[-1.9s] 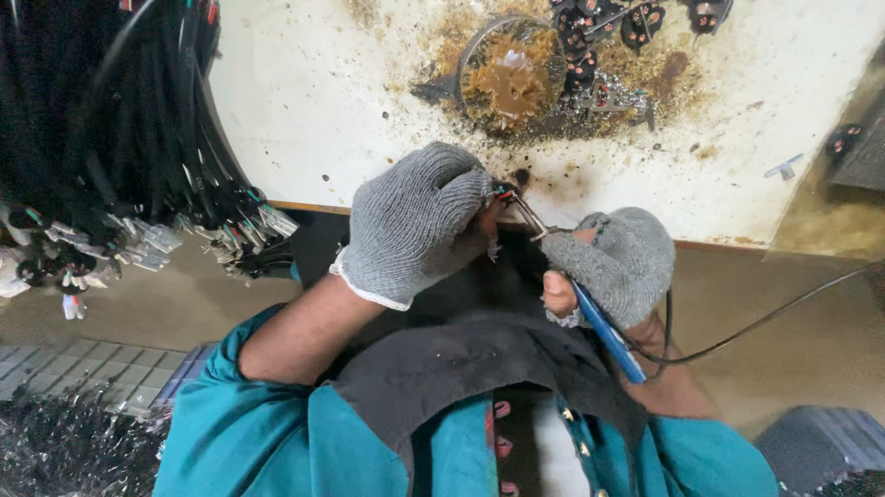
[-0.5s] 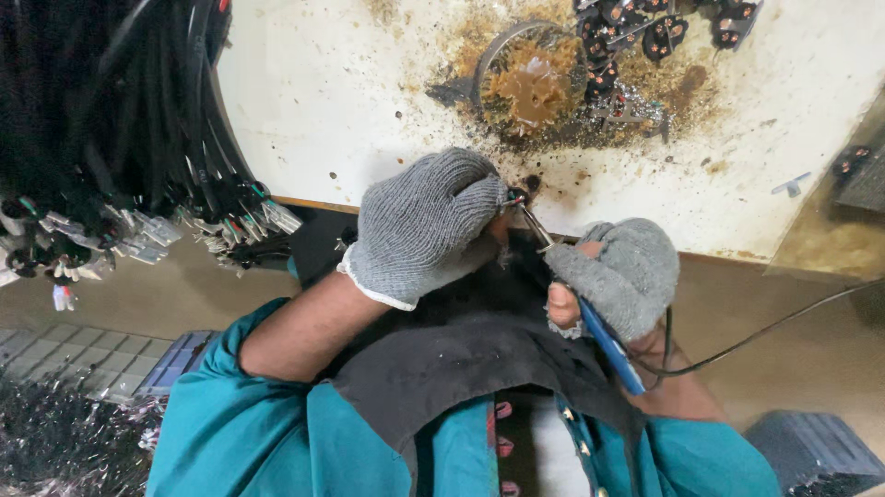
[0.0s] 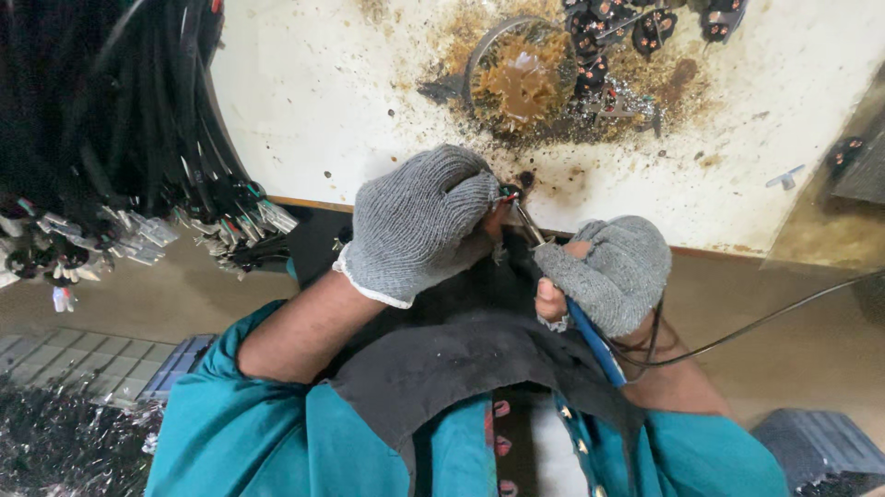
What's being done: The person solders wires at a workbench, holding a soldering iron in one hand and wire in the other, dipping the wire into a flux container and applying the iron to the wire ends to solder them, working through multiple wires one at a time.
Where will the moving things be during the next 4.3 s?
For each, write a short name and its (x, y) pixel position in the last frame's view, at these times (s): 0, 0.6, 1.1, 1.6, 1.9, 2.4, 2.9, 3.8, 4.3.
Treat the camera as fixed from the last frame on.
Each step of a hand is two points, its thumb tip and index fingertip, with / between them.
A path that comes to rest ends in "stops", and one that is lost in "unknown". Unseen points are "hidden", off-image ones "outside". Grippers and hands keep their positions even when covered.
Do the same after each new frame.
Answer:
blue-handled soldering iron: (567, 294) (569, 294) (853, 117) (588, 240) (637, 208) (596, 219) (564, 244) (602, 239) (604, 225)
round black connector with copper pins: hidden hidden hidden (534, 225) (574, 181) (548, 183) (541, 190) stops
left hand: (497, 212)/(493, 186) (492, 221)/(488, 194) (494, 231)/(483, 214) (496, 210)/(490, 193) (490, 218)/(488, 196) (487, 219)/(488, 194) (489, 222)/(487, 198) (476, 237)/(487, 190) (605, 187)/(732, 143)
right hand: (536, 279)/(541, 264) (536, 279)/(544, 258) (768, 108)/(853, 72) (538, 209)/(553, 200) (568, 174)/(581, 178) (561, 186)/(562, 181) (531, 235)/(537, 195) (517, 227)/(535, 187) (577, 205)/(603, 165)

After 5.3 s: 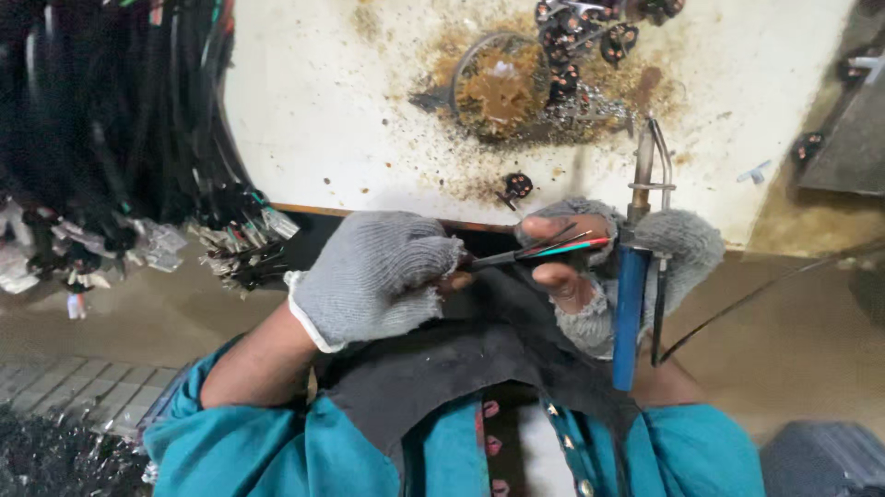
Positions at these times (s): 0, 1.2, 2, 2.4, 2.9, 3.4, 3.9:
blue-handled soldering iron: (635, 244) (621, 245) (613, 250) (629, 217) (567, 218) (592, 282) (573, 284)
black cable with red and green wires: (509, 255) (499, 252) (492, 246) (421, 141) (444, 199) (496, 207) (507, 209)
left hand: (440, 305)/(448, 270) (490, 267)/(495, 248) (493, 263)/(481, 239) (450, 151)/(430, 150) (465, 202)/(453, 190) (495, 214)/(476, 202) (497, 214)/(478, 201)
right hand: (533, 260)/(545, 223) (511, 252)/(516, 248) (524, 251)/(530, 242) (559, 196)/(569, 191) (507, 208)/(531, 202) (547, 289)/(567, 258) (540, 263)/(553, 253)

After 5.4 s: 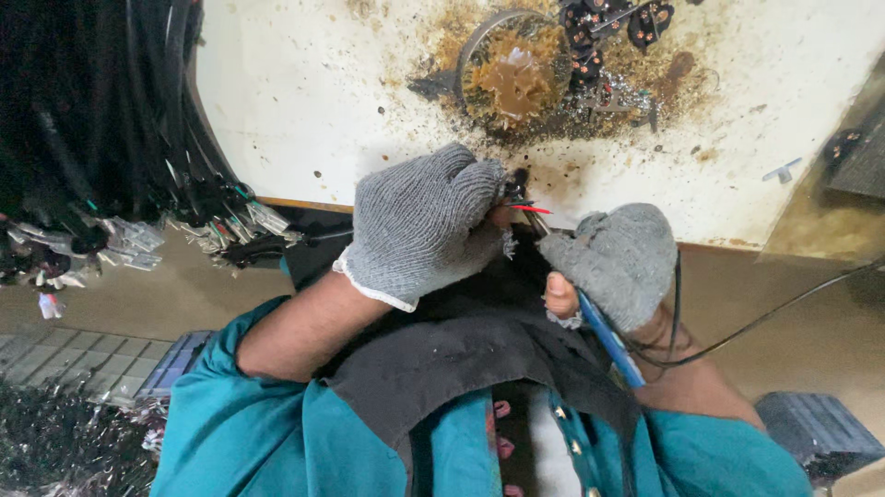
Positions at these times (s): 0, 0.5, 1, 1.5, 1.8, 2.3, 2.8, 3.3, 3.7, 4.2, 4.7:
blue-handled soldering iron: (577, 290) (564, 290) (625, 254) (624, 205) (678, 231) (649, 189) (650, 221) (623, 224) (621, 231) (661, 218) (662, 223)
black cable with red and green wires: (516, 208) (515, 208) (516, 207) (512, 206) (513, 204) (503, 208) (517, 212) (515, 217) (511, 219) (412, 147) (411, 79)
round black connector with copper pins: (514, 191) (514, 191) (514, 191) (514, 191) (514, 191) (518, 217) (525, 194) (526, 174) (514, 168) (418, 63) outside
left hand: (502, 215)/(488, 196) (503, 215)/(484, 199) (499, 222)/(485, 200) (501, 218)/(488, 195) (499, 216)/(492, 192) (497, 231)/(501, 183) (501, 223)/(490, 215) (503, 234)/(496, 217) (498, 237)/(496, 219) (435, 141)/(421, 150) (445, 82)/(419, 85)
right hand: (548, 253)/(553, 252) (532, 279)/(543, 287) (581, 253)/(595, 250) (550, 221)/(612, 182) (576, 198)/(592, 181) (552, 197)/(562, 197) (534, 237)/(568, 202) (534, 212)/(552, 210) (535, 229)/(569, 209) (584, 204)/(605, 198) (575, 192)/(597, 187)

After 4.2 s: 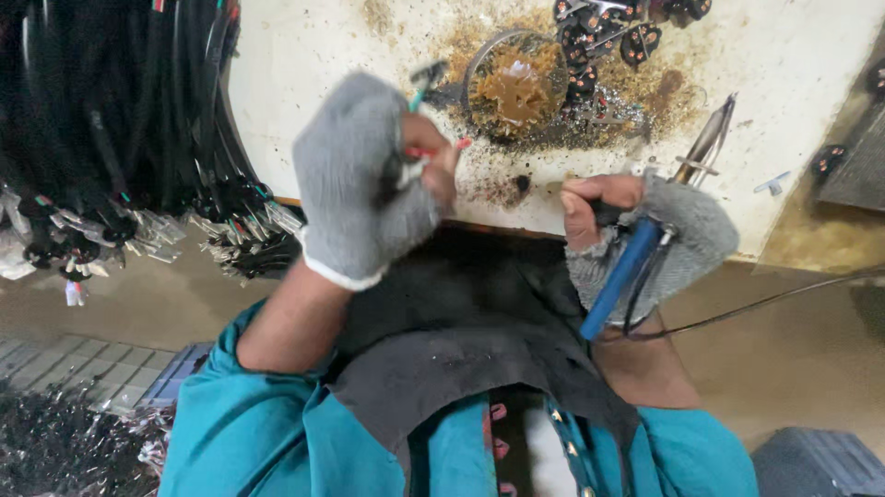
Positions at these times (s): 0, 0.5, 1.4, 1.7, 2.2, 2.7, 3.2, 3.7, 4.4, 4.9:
blue-handled soldering iron: (654, 222) (655, 226) (638, 231) (623, 266) (578, 234) (573, 229) (570, 226) (567, 281) (546, 286) (557, 280)
black cable with red and green wires: (422, 149) (423, 89) (425, 181) (480, 241) (492, 202) (498, 191) stops
round black connector with copper pins: (430, 73) (442, 14) (465, 121) (529, 220) (510, 194) (507, 183) stops
left hand: (442, 145)/(430, 152) (454, 93)/(429, 95) (459, 200)/(440, 195) (501, 264)/(491, 260) (494, 221)/(481, 209) (490, 212)/(482, 190) (497, 201)/(488, 187) (494, 205)/(478, 199) (495, 200)/(482, 193) (493, 215)/(483, 190)
right hand: (582, 209)/(602, 203) (573, 197)/(594, 193) (553, 202)/(571, 199) (522, 239)/(550, 207) (523, 207)/(529, 199) (545, 208)/(532, 170) (532, 214)/(523, 191) (527, 282)/(539, 251) (523, 253)/(533, 283) (531, 261)/(535, 281)

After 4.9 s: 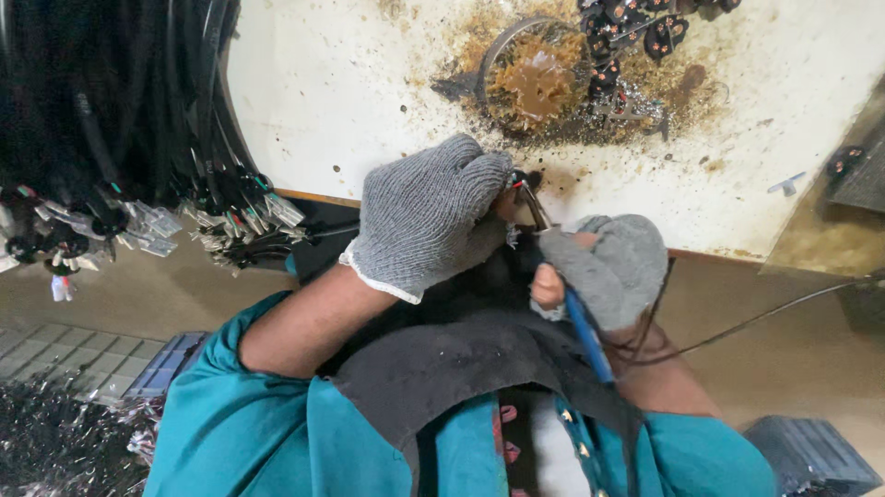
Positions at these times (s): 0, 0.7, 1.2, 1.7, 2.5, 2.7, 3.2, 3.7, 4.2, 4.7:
blue-handled soldering iron: (566, 279) (558, 288) (558, 287) (758, 154) (687, 251) (648, 243) (586, 274) (577, 285) (613, 279) (652, 210)
round black connector with copper pins: hidden hidden hidden hidden (567, 207) (565, 206) (595, 171) (595, 171) (595, 171) (576, 183)
right hand: (540, 259)/(542, 279) (528, 267)/(542, 280) (530, 272)/(540, 268) (684, 143)/(753, 152) (608, 201)/(626, 170) (562, 214)/(589, 200) (542, 289)/(570, 230) (546, 274)/(553, 257) (576, 253)/(584, 237) (591, 188)/(591, 189)

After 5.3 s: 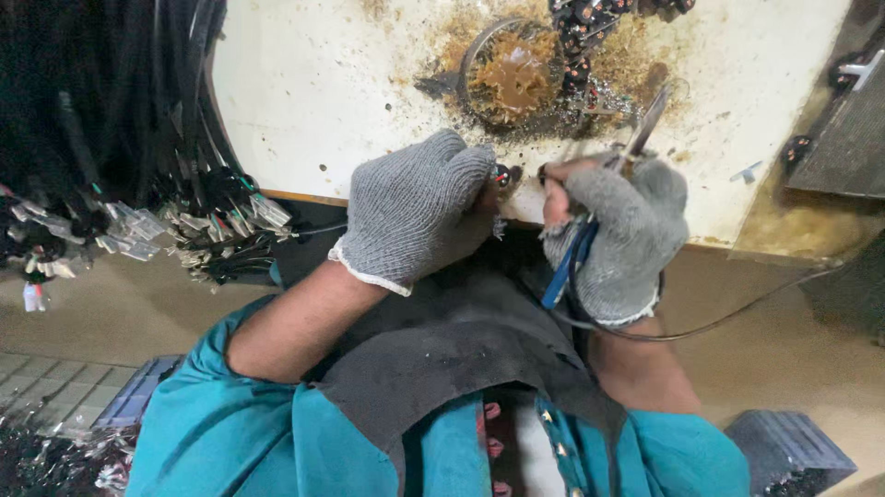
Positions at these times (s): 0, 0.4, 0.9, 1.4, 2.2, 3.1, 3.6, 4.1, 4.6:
blue-handled soldering iron: (599, 210) (564, 230) (634, 229) (564, 226) (581, 220) (590, 229) (628, 241) (611, 242) (615, 240)
black cable with red and green wires: hidden hidden hidden hidden hidden (226, 123) (471, 268) (473, 246) (479, 251)
round black connector with copper pins: (546, 174) (552, 165) (564, 160) (563, 158) hidden (534, 176) stops
left hand: (487, 193)/(475, 182) (487, 191)/(474, 181) (487, 196)/(472, 187) (488, 207)/(478, 191) (820, 380)/outside (260, 155)/(217, 153) (435, 302)/(431, 274) (489, 265)/(489, 241) (489, 268)/(483, 246)
right hand: (552, 176)/(557, 172) (527, 204)/(548, 202) (561, 188)/(578, 171) (518, 201)/(509, 179) (568, 187)/(595, 127) (525, 192)/(548, 174) (539, 270)/(534, 237) (505, 262)/(512, 247) (516, 251)/(523, 240)

